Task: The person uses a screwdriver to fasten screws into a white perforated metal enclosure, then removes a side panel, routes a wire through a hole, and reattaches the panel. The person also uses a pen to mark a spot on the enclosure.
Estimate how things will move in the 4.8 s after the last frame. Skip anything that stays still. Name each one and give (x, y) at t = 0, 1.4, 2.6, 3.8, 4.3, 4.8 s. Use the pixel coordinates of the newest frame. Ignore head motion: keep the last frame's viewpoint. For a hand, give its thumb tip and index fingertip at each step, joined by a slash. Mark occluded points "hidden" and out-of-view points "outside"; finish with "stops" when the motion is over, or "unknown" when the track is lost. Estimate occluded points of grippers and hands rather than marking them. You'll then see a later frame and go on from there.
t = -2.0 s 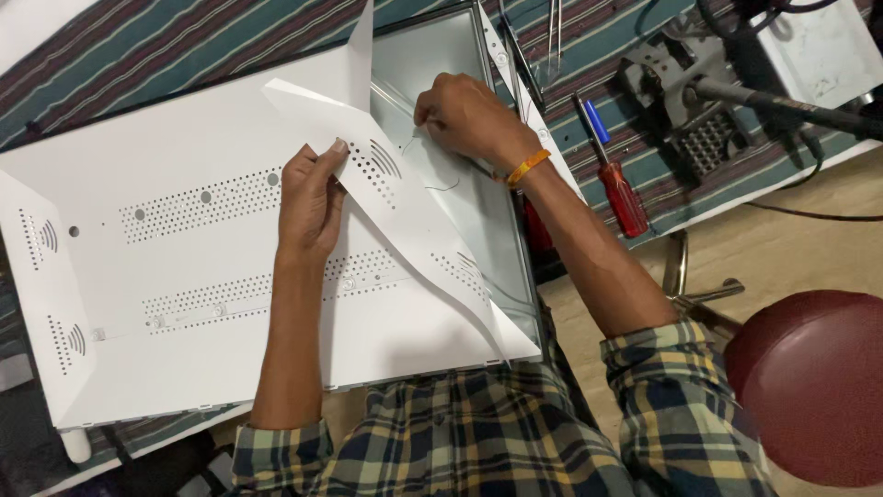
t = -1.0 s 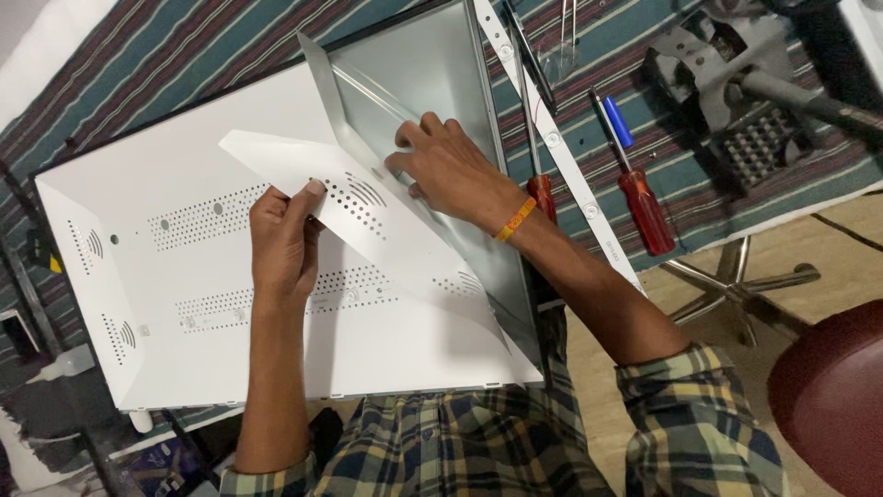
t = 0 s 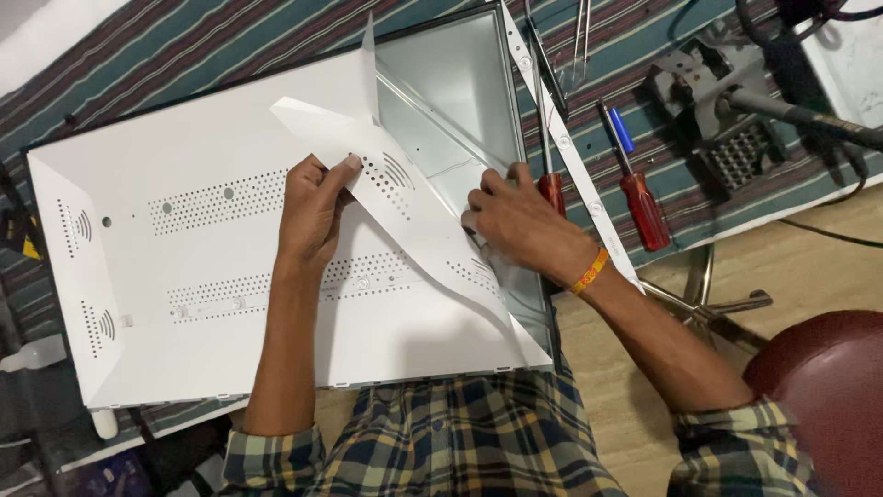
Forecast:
white perforated reflector sheet flap: (393, 197) (405, 191) (444, 164) (426, 172) (415, 184) (411, 183)
thin white wire with connector: (453, 168) (469, 194) hidden hidden (428, 143) (426, 126)
left hand: (356, 159)/(360, 161) (368, 154)/(376, 154) (427, 94)/(424, 114) (398, 112)/(402, 121) (375, 140)/(380, 145) (372, 141)/(377, 146)
right hand: (487, 253)/(477, 231) (491, 193)/(493, 188) (449, 175)/(449, 171) (438, 148)/(433, 140) (432, 131)/(425, 125) (424, 116)/(413, 112)

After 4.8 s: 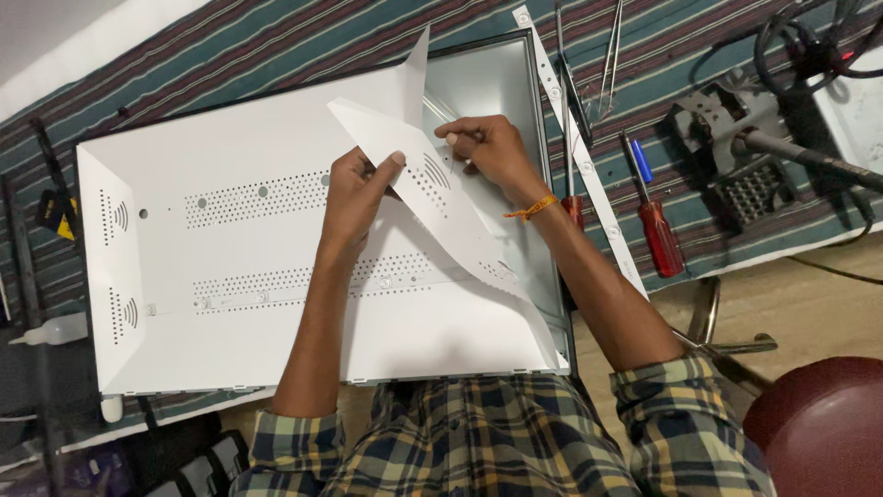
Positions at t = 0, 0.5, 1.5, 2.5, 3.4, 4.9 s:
white perforated reflector sheet flap: (435, 197) (435, 198) (441, 195) (444, 197) (448, 193) (541, 182)
thin white wire with connector: (453, 145) (460, 159) (469, 156) (485, 195) (477, 159) (476, 145)
left hand: (401, 155)/(405, 161) (401, 155)/(405, 160) (406, 153)/(412, 157) (409, 154)/(414, 159) (412, 154)/(418, 158) (480, 155)/(473, 140)
right hand: (450, 136)/(440, 131) (468, 160)/(461, 151) (471, 156)/(477, 167) (504, 206)/(506, 196) (487, 160)/(486, 153) (520, 139)/(515, 142)

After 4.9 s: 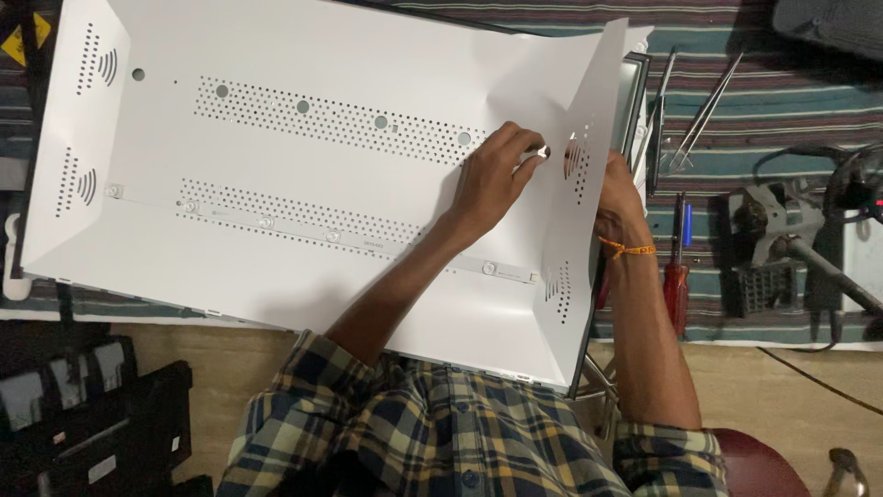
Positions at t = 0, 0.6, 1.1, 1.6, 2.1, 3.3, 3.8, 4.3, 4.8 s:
white perforated TV enclosure: (324, 182) (324, 182) (324, 182) (324, 182) (324, 182) (324, 182) (324, 182) (353, 169) (375, 163)
left hand: (540, 162)/(540, 145) (543, 159)/(538, 151) (546, 164)/(544, 148) (542, 155)/(539, 151) (550, 148)/(547, 143) (522, 97)/(504, 113) (298, 218)/(302, 220) (85, 257)/(88, 263) (85, 196)/(88, 221)
right hand: (569, 158)/(564, 159) (577, 160)/(564, 163) (578, 162)/(562, 166) (592, 147)/(567, 165) (559, 217)/(578, 176) (573, 222)/(591, 194) (614, 253)/(620, 237) (614, 236)/(624, 219) (642, 184)/(651, 165)

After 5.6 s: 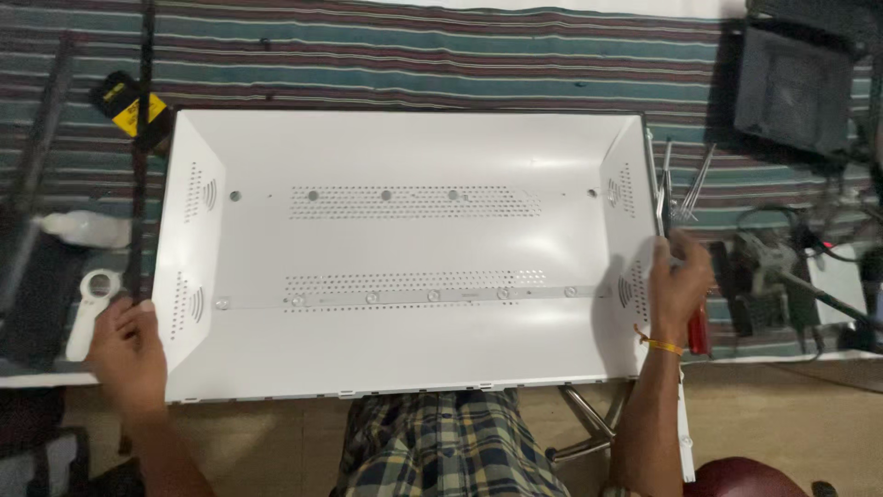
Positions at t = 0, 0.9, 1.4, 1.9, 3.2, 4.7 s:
long white LED strip: (682, 387) (682, 387) (717, 327) (829, 367) (399, 201) (391, 191)
left hand: (150, 310)/(134, 307) (368, 288)/(362, 278) (415, 290)/(408, 280) (427, 294)/(421, 285) (177, 199)/(144, 184) (235, 201)/(228, 197)
right hand: (663, 242)/(674, 234) (675, 327)/(688, 319) (652, 326)/(674, 324) (753, 337)/(765, 333) (466, 191)/(463, 172) (430, 208)/(431, 188)

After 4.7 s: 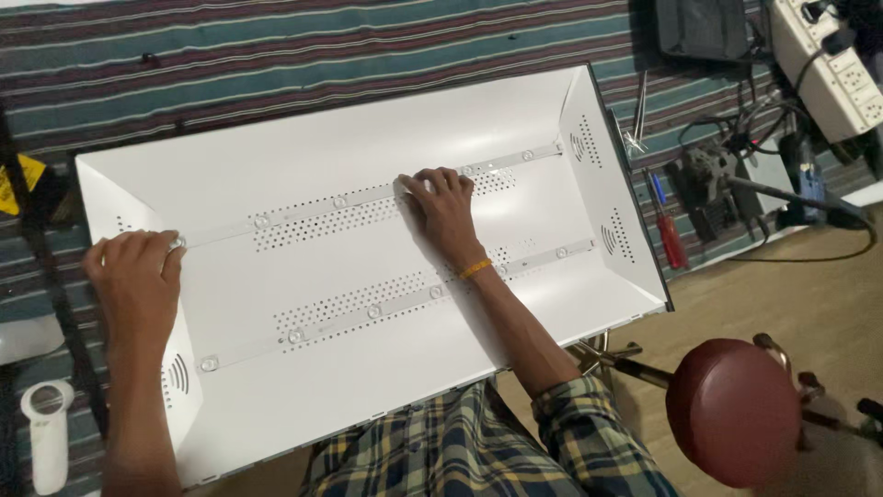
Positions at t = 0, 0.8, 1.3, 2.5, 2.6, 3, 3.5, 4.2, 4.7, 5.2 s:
long white LED strip: (373, 195) (375, 193) (376, 193) (391, 183) (391, 184) (391, 184) (392, 185) (394, 186) (393, 184) (385, 190)
left hand: (184, 249)/(173, 247) (181, 246)/(172, 242) (182, 245)/(173, 238) (283, 245)/(252, 221) (285, 245)/(253, 219) (285, 246)/(255, 219) (283, 247)/(254, 221) (283, 246)/(256, 220) (282, 248)/(256, 222) (301, 250)/(271, 220)

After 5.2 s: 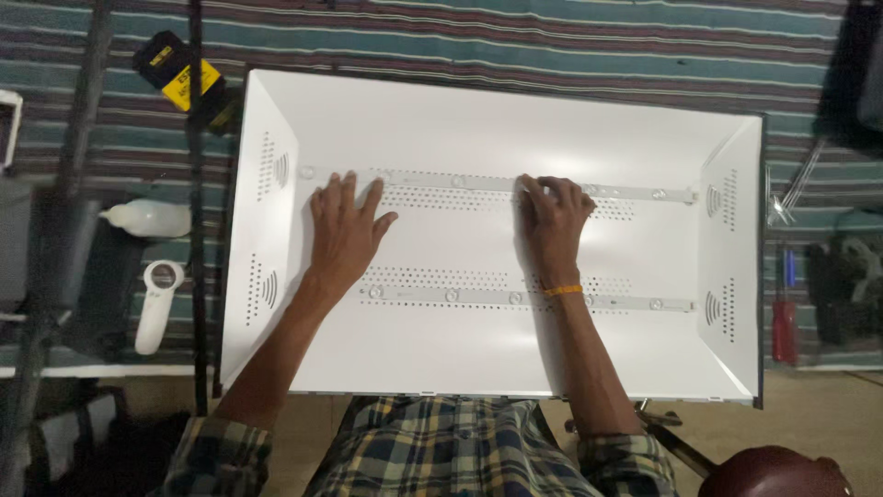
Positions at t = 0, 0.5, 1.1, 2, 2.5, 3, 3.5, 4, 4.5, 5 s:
long white LED strip: (494, 185) (480, 188) (482, 191) (485, 196) stops
left hand: (395, 217)/(379, 180) (400, 229)/(396, 186) (409, 229)/(399, 192) (421, 232)/(405, 198) stops
right hand: (523, 194)/(521, 178) (516, 200)/(516, 182) (514, 205)/(514, 184) (623, 218)/(634, 202) (633, 224)/(645, 205) (630, 227)/(639, 218) (639, 227)/(647, 222) (639, 226)/(647, 212) stops

